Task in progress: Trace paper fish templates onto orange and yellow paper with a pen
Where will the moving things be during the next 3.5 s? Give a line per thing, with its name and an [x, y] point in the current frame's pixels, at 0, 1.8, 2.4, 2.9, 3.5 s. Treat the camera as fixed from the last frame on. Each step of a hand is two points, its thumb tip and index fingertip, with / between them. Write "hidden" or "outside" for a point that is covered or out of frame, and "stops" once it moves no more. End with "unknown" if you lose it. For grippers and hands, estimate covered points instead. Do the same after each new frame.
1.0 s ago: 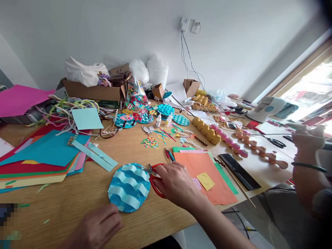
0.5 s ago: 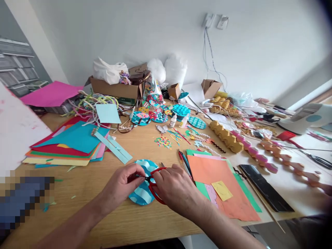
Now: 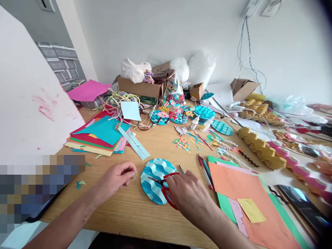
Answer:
red-handled scissors: [165, 184] [187, 167] [174, 157] [182, 156] [197, 158]
blue paper circle with wavy strips: [158, 181] [158, 181] [159, 180] [159, 174] [164, 162]
left hand: [139, 174]/[135, 176] [127, 190]/[132, 181] [131, 185]/[135, 177] [132, 174]/[133, 163] [144, 155]/[144, 143]
right hand: [170, 184]/[170, 189] [187, 167]/[188, 171] [174, 161]/[174, 160] [175, 160]/[179, 158] [188, 159]/[191, 159]

